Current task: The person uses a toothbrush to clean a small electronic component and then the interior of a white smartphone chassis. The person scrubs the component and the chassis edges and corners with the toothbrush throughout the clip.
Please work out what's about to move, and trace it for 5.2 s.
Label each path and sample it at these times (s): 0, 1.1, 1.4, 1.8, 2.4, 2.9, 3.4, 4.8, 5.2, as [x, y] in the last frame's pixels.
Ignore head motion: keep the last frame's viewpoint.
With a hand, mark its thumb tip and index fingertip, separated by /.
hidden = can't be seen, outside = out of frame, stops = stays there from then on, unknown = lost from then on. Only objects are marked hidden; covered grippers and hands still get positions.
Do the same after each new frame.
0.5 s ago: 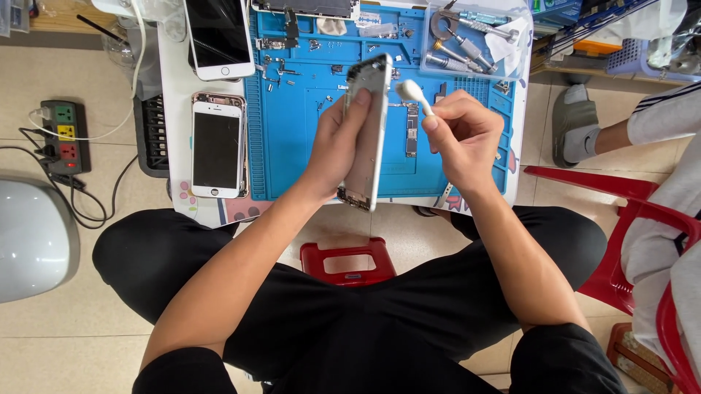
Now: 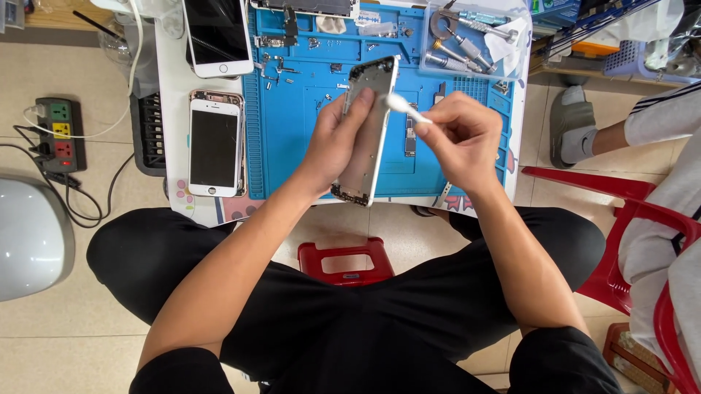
white smartphone chassis: [367, 131] [397, 86] [370, 117] [285, 81] [280, 87] [357, 117] [379, 121] [313, 71] [312, 76]
white toothbrush: [417, 117] [436, 95] [410, 118] [362, 156] [360, 148] [385, 140] [397, 141] [375, 179] [370, 175]
left hand: [368, 90]/[370, 120] [344, 77]/[344, 63] [321, 82]/[397, 77] [217, 77]/[293, 16] [234, 88]/[288, 31] [368, 123]/[389, 84] [390, 115]/[392, 102] [296, 49]/[286, 29] [290, 51]/[269, 21]
right hand: [412, 119]/[416, 117] [412, 112]/[422, 134] [390, 136]/[401, 155] [374, 157]/[379, 172] [367, 151]/[373, 163] [377, 142]/[388, 143] [412, 140]/[415, 138] [387, 202]/[384, 186] [372, 217]/[372, 189]

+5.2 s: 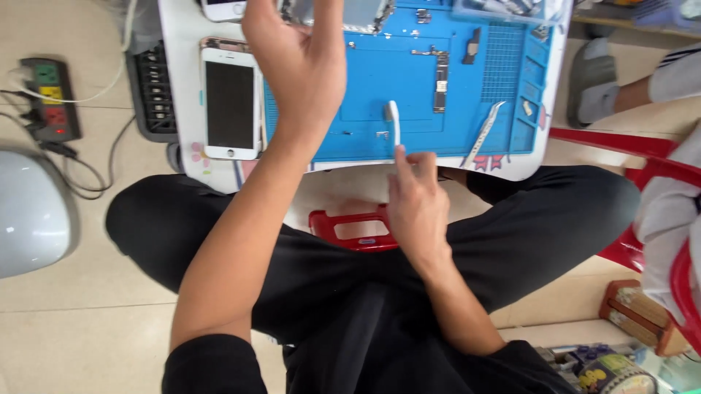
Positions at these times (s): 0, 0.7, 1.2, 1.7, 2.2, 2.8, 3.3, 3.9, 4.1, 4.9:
white smartphone chassis: [353, 10] [360, 28] [354, 17] [364, 23] [361, 27] [364, 36] [368, 37] [368, 37] [364, 38] [368, 27]
white toothbrush: [396, 134] [377, 117] [380, 103] [336, 152] [315, 186] [327, 183] [339, 177] [322, 211] [399, 150] [437, 57]
left hand: outside outside/[327, 16] outside outside outside outside/[322, 19] outside [350, 3]/[345, 11] [345, 3]/[340, 12] [351, 14]/outside
right hand: [398, 179]/[399, 149] [375, 158]/[378, 130] [381, 140]/[380, 113] [347, 188]/[334, 156] [326, 203]/[314, 178] [351, 206]/[334, 198] [355, 207]/[346, 186] [343, 237]/[333, 222] [405, 191]/[411, 167] [465, 83]/[461, 69]

